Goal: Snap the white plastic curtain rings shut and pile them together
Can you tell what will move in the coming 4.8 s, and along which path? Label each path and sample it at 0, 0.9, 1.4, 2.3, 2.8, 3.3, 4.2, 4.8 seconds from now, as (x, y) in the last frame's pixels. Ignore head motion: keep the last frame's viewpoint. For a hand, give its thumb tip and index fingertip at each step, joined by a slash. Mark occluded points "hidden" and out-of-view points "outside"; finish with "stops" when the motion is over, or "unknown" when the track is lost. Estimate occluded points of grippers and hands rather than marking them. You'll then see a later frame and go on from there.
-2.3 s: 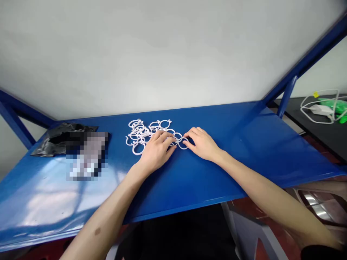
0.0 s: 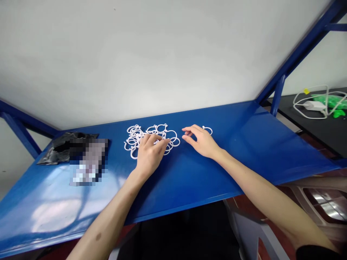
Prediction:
white plastic curtain ring: (175, 142) (175, 151) (182, 145) (201, 129) stops
white plastic curtain ring: hidden (174, 142) (174, 142) (179, 143) (179, 149) (178, 152) (202, 126) (201, 125)
left hand: (167, 142)/(170, 141) (173, 146)/(174, 147) (175, 148)/(175, 141) (169, 147)/(179, 148) (175, 146)/(173, 145) (173, 148)/(176, 146) (172, 147)/(173, 147) (173, 146)/(172, 141)
right hand: (183, 136)/(182, 131) (178, 149)/(176, 150) (181, 142)/(179, 143) (180, 141)/(178, 137) (179, 144)/(178, 146) (177, 149)/(176, 151) (206, 118)/(207, 122) (180, 141)/(178, 139)

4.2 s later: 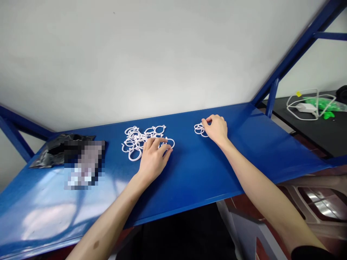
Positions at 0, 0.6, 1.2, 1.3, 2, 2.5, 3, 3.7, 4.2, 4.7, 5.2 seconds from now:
white plastic curtain ring: (170, 144) (174, 144) (171, 152) (169, 150) (201, 118) (203, 122) stops
white plastic curtain ring: (159, 130) (159, 130) (159, 130) (159, 130) (159, 130) (166, 126) (171, 138) (175, 138) (175, 143) (175, 147) (177, 148)
left hand: (171, 148)/(171, 148) (172, 147)/(171, 142) (169, 147)/(173, 149) (170, 145)/(175, 145) (166, 139)/(166, 137) (165, 127)/(165, 130) (174, 142)/(173, 143) (177, 143)/(176, 145) (171, 140)/(172, 140) (173, 142)/(174, 142) (176, 144)/(180, 141)
right hand: (204, 119)/(205, 123) (178, 143)/(177, 141) (175, 152)/(174, 153) (176, 148)/(171, 145) (205, 120)/(206, 122) (208, 123)/(208, 124) (180, 144)/(175, 138) (176, 149)/(177, 145) (181, 143)/(173, 141) (180, 147)/(173, 147) (178, 146)/(175, 141)

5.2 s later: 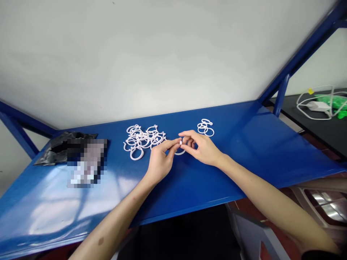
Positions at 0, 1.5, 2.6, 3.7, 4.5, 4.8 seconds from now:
white plastic curtain ring: (180, 149) (217, 121) (211, 124) stops
white plastic curtain ring: hidden hidden (166, 152) (178, 146) (220, 118) (218, 125)
left hand: (179, 144)/(183, 140) (173, 143)/(176, 142) (157, 144)/(163, 140) (178, 141)/(178, 141) (167, 144)/(167, 139) (161, 143)/(166, 137)
right hand: (181, 146)/(178, 140) (217, 118)/(212, 116) (192, 132)/(188, 128) (180, 143)/(180, 145) (221, 121)/(219, 121) (220, 128)/(218, 126)

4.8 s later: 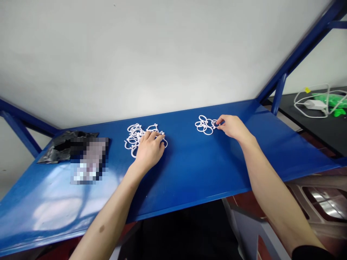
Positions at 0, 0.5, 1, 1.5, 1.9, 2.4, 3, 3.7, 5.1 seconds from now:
white plastic curtain ring: (163, 143) (165, 145) (177, 145) (181, 148) (214, 121) (214, 126) (216, 130) stops
white plastic curtain ring: hidden hidden hidden hidden hidden (163, 135) (180, 142) (178, 143) (213, 123)
left hand: (161, 142)/(165, 136) (165, 138)/(168, 135) (176, 141)/(176, 141) (179, 144)/(181, 145) (165, 141)/(164, 138) (164, 138)/(165, 139) (178, 140)/(178, 138) (176, 138)/(175, 138) (159, 144)/(163, 140)
right hand: (218, 127)/(216, 125) (180, 143)/(179, 139) (179, 143)/(178, 143) (180, 145)/(179, 148) (210, 125)/(213, 126) (212, 118)/(213, 122) (181, 141)/(181, 140) (180, 142)/(178, 140) (210, 119)/(209, 119)

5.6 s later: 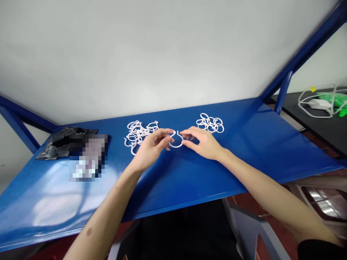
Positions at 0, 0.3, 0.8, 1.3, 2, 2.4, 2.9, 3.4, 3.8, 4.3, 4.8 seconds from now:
white plastic curtain ring: (176, 140) (182, 143) (181, 143) (179, 146) (214, 120) (212, 122) hidden hidden hidden hidden hidden
white plastic curtain ring: hidden hidden hidden hidden hidden hidden (181, 140) (185, 145) (188, 141) (185, 142) (180, 148)
white plastic curtain ring: hidden hidden hidden hidden hidden hidden hidden (176, 143) (178, 139) (172, 135) (172, 135)
left hand: (172, 137)/(174, 133) (180, 142)/(180, 141) (178, 138)/(175, 141) (178, 141)/(177, 143) (159, 134)/(160, 134) (158, 135)/(158, 136) (184, 149)/(183, 149) (179, 146)/(177, 136) (172, 139)/(171, 140) (167, 138)/(173, 132) (175, 141)/(179, 142)
right hand: (183, 141)/(179, 136) (184, 139)/(182, 138) (182, 141)/(180, 136) (181, 144)/(180, 147) (213, 116)/(213, 115) (210, 114)/(207, 115) (180, 141)/(178, 137) (183, 140)/(179, 141) (187, 135)/(183, 137) (185, 136)/(182, 137) (181, 145)/(179, 149)

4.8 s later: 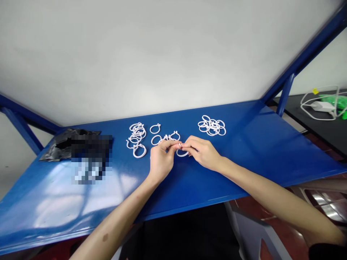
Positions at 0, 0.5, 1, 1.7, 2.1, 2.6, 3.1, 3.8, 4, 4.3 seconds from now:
white plastic curtain ring: (183, 151) (213, 123) (213, 124) hidden hidden hidden hidden hidden hidden hidden
white plastic curtain ring: (175, 137) (175, 137) (170, 136) (176, 137) (177, 140) (179, 141) (181, 142) (186, 146) (185, 150) (186, 152)
white plastic curtain ring: (174, 144) (174, 144) (174, 144) (172, 139) (174, 143) (176, 141) (177, 142) (179, 139) stops
left hand: (178, 144)/(182, 144) (174, 143)/(173, 138) (167, 140)/(169, 140) (170, 134)/(171, 134) (173, 135)/(172, 132) (175, 139)/(177, 136) (184, 147)/(178, 137) (183, 143)/(181, 143) (183, 144)/(182, 147) (180, 146)/(182, 148)
right hand: (184, 147)/(181, 151) (208, 119)/(207, 121) (209, 119)/(206, 119) (181, 148)/(177, 141) (183, 144)/(181, 139) (186, 142)/(182, 140) (187, 140)/(184, 140) (186, 142)/(180, 142) (186, 146)/(179, 145) (186, 148)/(180, 149)

